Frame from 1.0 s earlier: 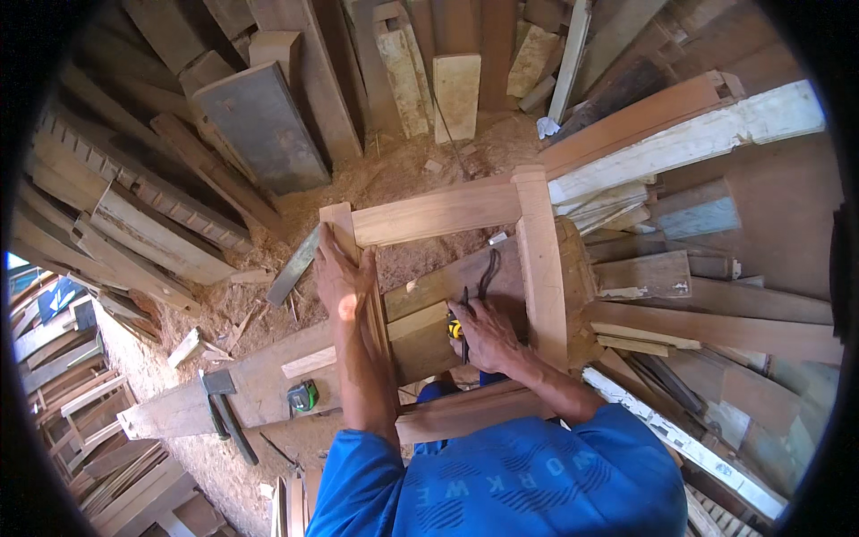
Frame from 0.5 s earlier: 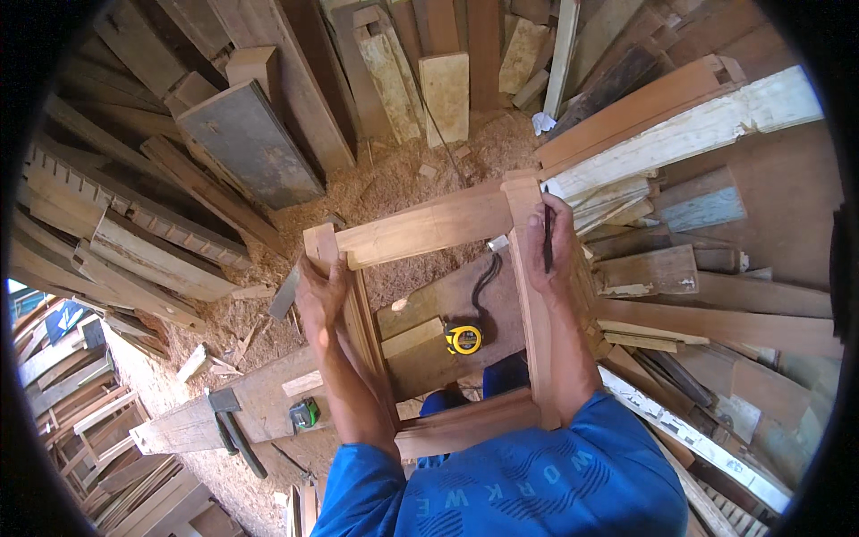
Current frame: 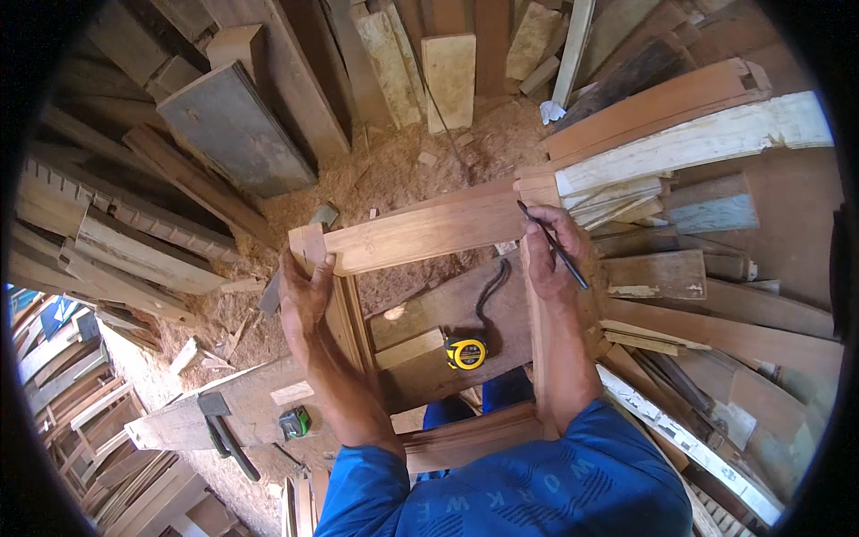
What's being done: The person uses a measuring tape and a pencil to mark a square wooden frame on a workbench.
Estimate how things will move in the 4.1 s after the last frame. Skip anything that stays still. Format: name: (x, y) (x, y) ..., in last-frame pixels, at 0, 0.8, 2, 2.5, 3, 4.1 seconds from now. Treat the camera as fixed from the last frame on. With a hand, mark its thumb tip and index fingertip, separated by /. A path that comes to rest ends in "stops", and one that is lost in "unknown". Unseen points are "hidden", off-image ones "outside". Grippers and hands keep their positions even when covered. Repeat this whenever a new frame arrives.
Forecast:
black pencil: (553, 244) (556, 246) (548, 250) (555, 254) (563, 252) (485, 365)
left hand: (331, 254)/(291, 246) (327, 257)/(285, 249) (326, 258)/(294, 243) (324, 260)/(288, 250) (326, 258)/(287, 252) (450, 340)/(447, 317)
right hand: (534, 225)/(533, 214) (526, 229)/(527, 225) (517, 235)/(519, 232) (520, 240)/(521, 236) (542, 222)/(533, 211) (449, 372)/(457, 322)

